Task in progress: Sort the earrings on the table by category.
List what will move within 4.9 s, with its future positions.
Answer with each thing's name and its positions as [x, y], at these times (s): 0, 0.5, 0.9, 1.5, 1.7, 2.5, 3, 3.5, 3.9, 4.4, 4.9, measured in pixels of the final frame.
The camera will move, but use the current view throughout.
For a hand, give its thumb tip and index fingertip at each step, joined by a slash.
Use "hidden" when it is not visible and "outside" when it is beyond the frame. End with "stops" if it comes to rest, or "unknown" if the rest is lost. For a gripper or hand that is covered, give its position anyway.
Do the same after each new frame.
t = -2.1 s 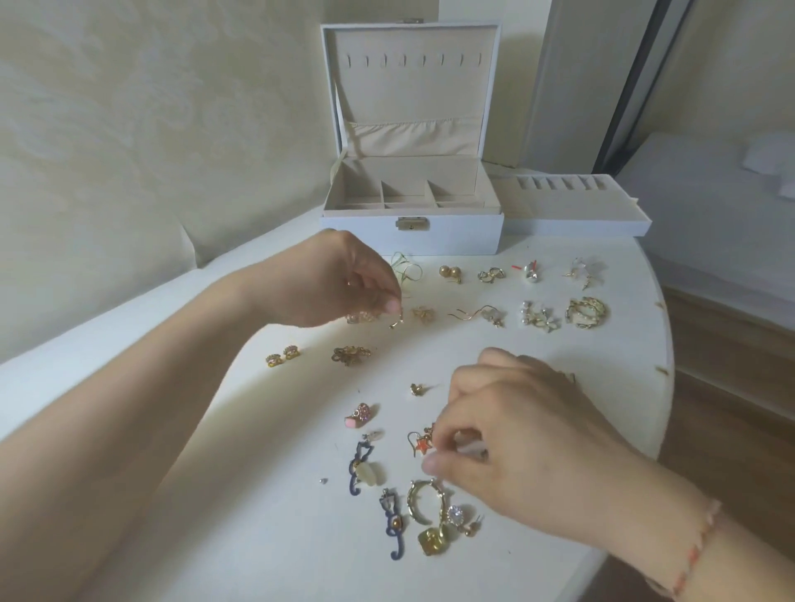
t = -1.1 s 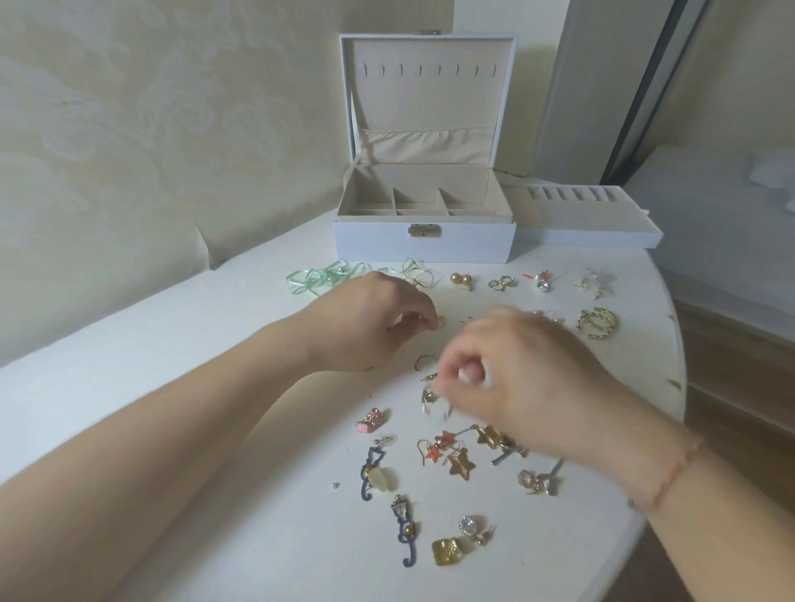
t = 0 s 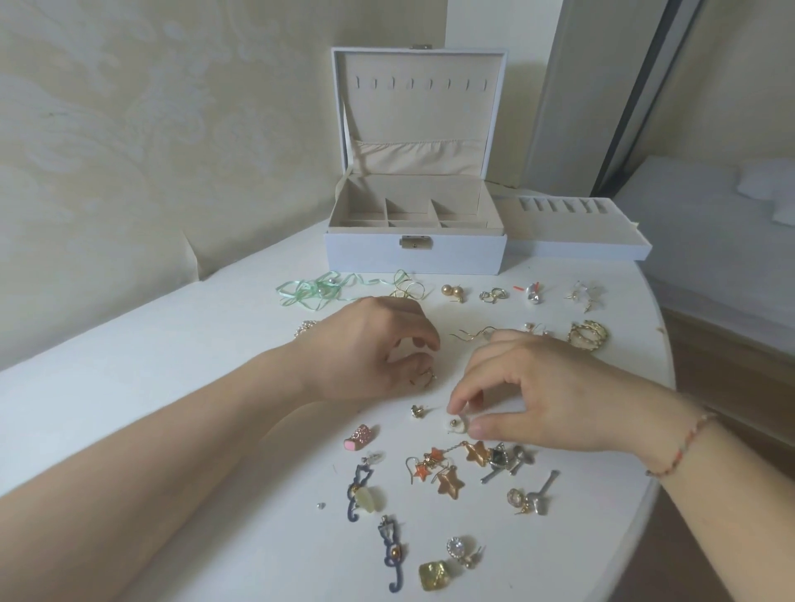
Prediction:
cream heart earring: [456, 423] [455, 422] [468, 332] hidden hidden hidden hidden hidden [470, 376] stops
cream heart earring: [365, 499] [365, 499] [365, 499] [365, 499] [365, 499] [453, 339] [464, 348] [472, 358] [479, 367] [490, 381] [490, 381]
pink and gold gem earring: [358, 438] [358, 438] [358, 438] [358, 438] [358, 438] [358, 438] [358, 438] [358, 438] [358, 438] [358, 438] [408, 401]
left hand: [428, 360]/[438, 349] [433, 347]/[446, 346] [453, 321]/[464, 327] [430, 297]/[427, 302] [438, 311]/[439, 312] [445, 334]/[453, 310] [427, 335]/[456, 310] [436, 343]/[447, 338] [438, 355]/[453, 348] [428, 354]/[436, 358] [374, 449]/[357, 437]
right hand: [461, 425]/[449, 408] [448, 425]/[439, 415] [479, 328]/[472, 343] [488, 349]/[486, 348] [355, 502]/[350, 470] [456, 343]/[461, 322] [466, 347]/[472, 350] [487, 368]/[486, 365] [479, 371]/[471, 352] outside/[436, 582] [453, 450]/[470, 462]

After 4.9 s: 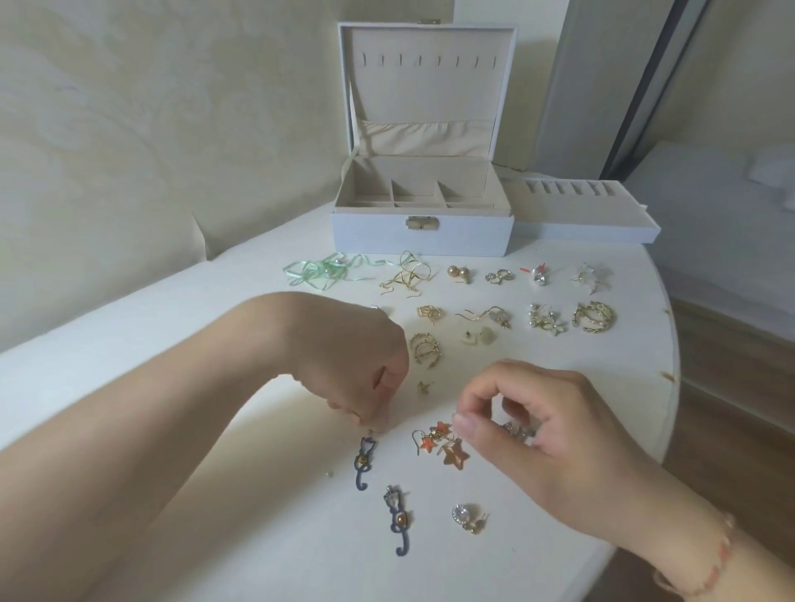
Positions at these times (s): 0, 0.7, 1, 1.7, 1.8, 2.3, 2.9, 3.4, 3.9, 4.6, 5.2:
pink and gold gem earring: [416, 374] [491, 319] [545, 318] [541, 353] stops
small crystal stud earring: [553, 398] [553, 398] [553, 398] [553, 398] [553, 398] [537, 378] [554, 381] [565, 380] [543, 397] [519, 402] [520, 403]
triangular gem earring: [504, 435] [504, 435] [504, 435] [504, 435] [504, 435] [504, 435] [504, 435] [493, 433] [395, 393] [358, 429] [358, 429]
left hand: [381, 422]/[364, 410] [487, 318]/[477, 314] [488, 331]/[500, 314] [488, 331]/[489, 325] [463, 316]/[471, 318] [431, 425]/[446, 406] [448, 425]/[458, 410] [498, 449]/[511, 430] [394, 404]/[403, 395] [368, 403]/[365, 394] [432, 389]/[426, 386]
right hand: [459, 419]/[475, 431] [496, 329]/[482, 335] [548, 320]/[549, 324] [565, 345]/[551, 346] [553, 392]/[542, 380] [528, 384]/[522, 372] [556, 387]/[547, 363] [574, 385]/[562, 364] [552, 400]/[537, 377] [528, 400]/[519, 400] [590, 377]/[580, 364]

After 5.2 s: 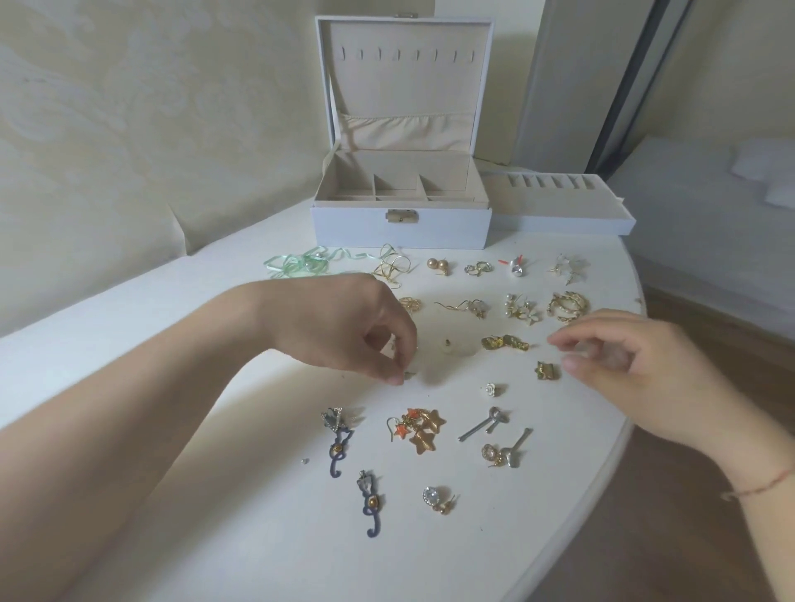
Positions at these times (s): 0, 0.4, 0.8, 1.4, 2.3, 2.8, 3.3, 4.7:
triangular gem earring: [333, 418] [333, 418] [333, 418] [333, 418] [333, 418] [410, 376] [495, 329] hidden
triangular gem earring: [547, 371] [542, 373] [565, 344] [553, 367] [556, 360] [539, 367] [510, 330] hidden
left hand: [405, 377]/[400, 374] [406, 376]/[418, 367] [398, 317]/[405, 335] [385, 302]/[391, 319] [322, 397]/[345, 394] [351, 381]/[360, 377] [476, 329]/[446, 319] [425, 374]/[417, 371]
right hand: [560, 364]/[549, 351] [542, 387]/[540, 377] [579, 346]/[564, 341] [558, 356]/[523, 359] [556, 371]/[529, 358] [541, 365]/[519, 352] [482, 339]/[477, 321] [472, 379]/[480, 383]

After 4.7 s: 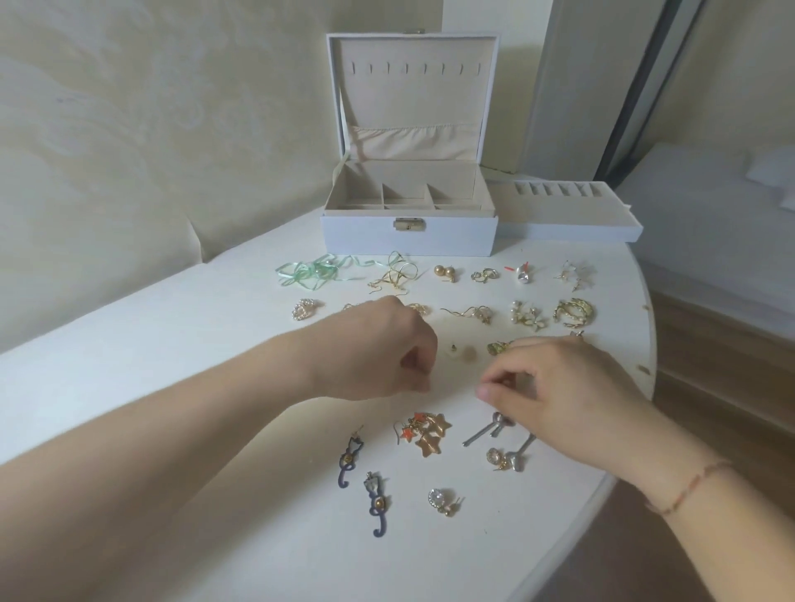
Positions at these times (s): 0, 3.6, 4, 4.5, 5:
small crystal stud earring: [483, 393] [297, 389] stops
dark blue cat earring: [349, 460] [338, 505] [398, 389] [422, 387] [422, 387]
dark blue cat earring: [378, 504] [360, 511] [410, 447] [461, 382] [457, 384]
left hand: [431, 379]/[422, 376] [382, 337]/[380, 324] [388, 330]/[382, 323] [418, 365]/[433, 351] [451, 401]/[467, 397]
right hand: [476, 384]/[485, 388] [331, 511]/[362, 490] [404, 382]/[420, 383] [492, 373]/[475, 375] [518, 448]/[507, 435]

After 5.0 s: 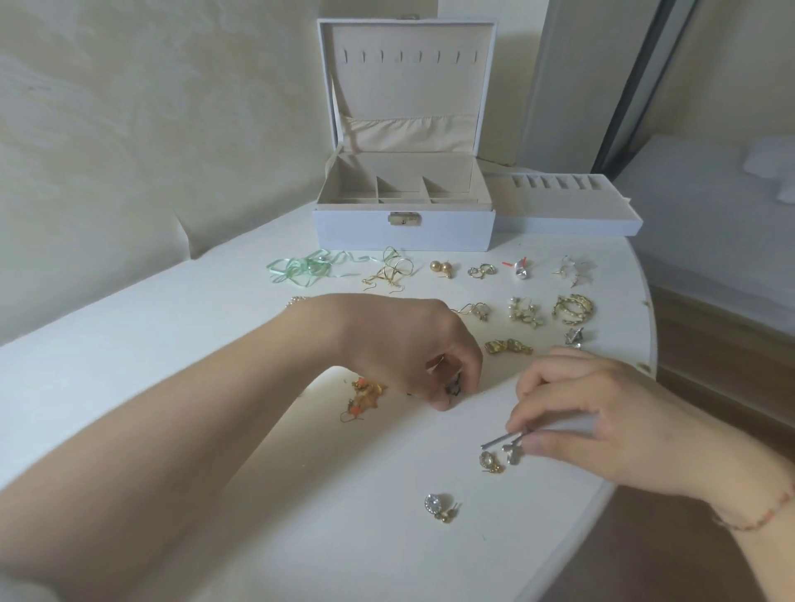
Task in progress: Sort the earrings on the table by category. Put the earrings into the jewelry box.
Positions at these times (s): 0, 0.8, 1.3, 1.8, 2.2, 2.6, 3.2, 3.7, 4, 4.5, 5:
silver bar earring: [502, 438] [512, 384] [512, 384] [512, 384] hidden hidden hidden hidden hidden hidden hidden
silver bar earring: [514, 447] [518, 393] [518, 393] [518, 393] hidden hidden hidden hidden hidden hidden hidden
round crystal earring: [439, 506] [432, 502] [516, 441] [577, 397] stops
round gold-backed crystal earring: [491, 462] [499, 426] [503, 407] hidden hidden hidden hidden hidden hidden hidden hidden
mint green ribbon earrings: [303, 267] [303, 267] [303, 267] [303, 267] [303, 267] [291, 263] [351, 135] [351, 76] [340, 170] [358, 182] [358, 182]
gold twisted wire earrings: [389, 271] [389, 271] [389, 271] [389, 271] [389, 271] [389, 271] [389, 271] [389, 271] [389, 271] [389, 271] [375, 228]
left hand: [448, 402]/[464, 397] [477, 363]/[491, 349] [499, 407]/[514, 412] [380, 218]/[396, 191] [346, 202]/[341, 209] [337, 203]/[344, 200] [358, 207]/[347, 207] [359, 212]/[340, 206] stops
right hand: [518, 452]/[506, 437] [423, 526]/[454, 520] [573, 398]/[571, 403] [551, 353]/[551, 339] [398, 260]/[383, 252] [311, 257]/[293, 253] [358, 146]/[355, 138] [358, 81]/[353, 74] [344, 176]/[341, 168] [397, 252]/[353, 254] [385, 215]/[367, 214]

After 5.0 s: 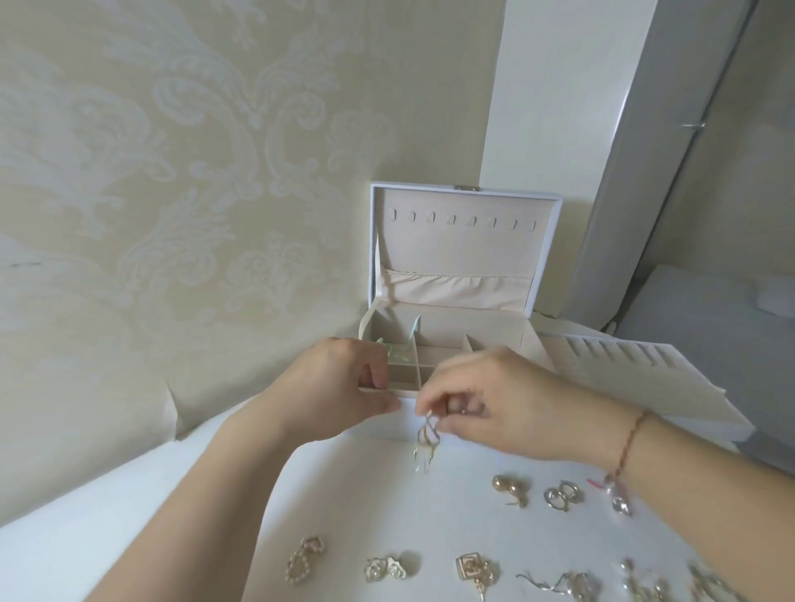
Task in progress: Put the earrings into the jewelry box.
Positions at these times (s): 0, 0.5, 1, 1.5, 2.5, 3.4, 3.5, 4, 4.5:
gold twisted wire earrings: [427, 438] [430, 345] [438, 357] stops
translucent white flower earrings: [689, 515] [689, 515] [689, 515] [688, 514] [685, 513] [491, 351] [490, 353] hidden hidden
left hand: [398, 400]/[377, 394] [397, 403]/[378, 396] [396, 398]/[392, 391] [409, 409]/[412, 406] [421, 402]/[430, 400] [358, 366]/[382, 367] [354, 364]/[382, 364] stops
right hand: [441, 420]/[418, 419] [444, 348]/[430, 344] [463, 322]/[451, 320] [588, 466]/[572, 472] [680, 526]/[695, 520] [501, 345]/[487, 349] [495, 351]/[485, 356] [437, 367]/[465, 383] [451, 360]/[456, 358]

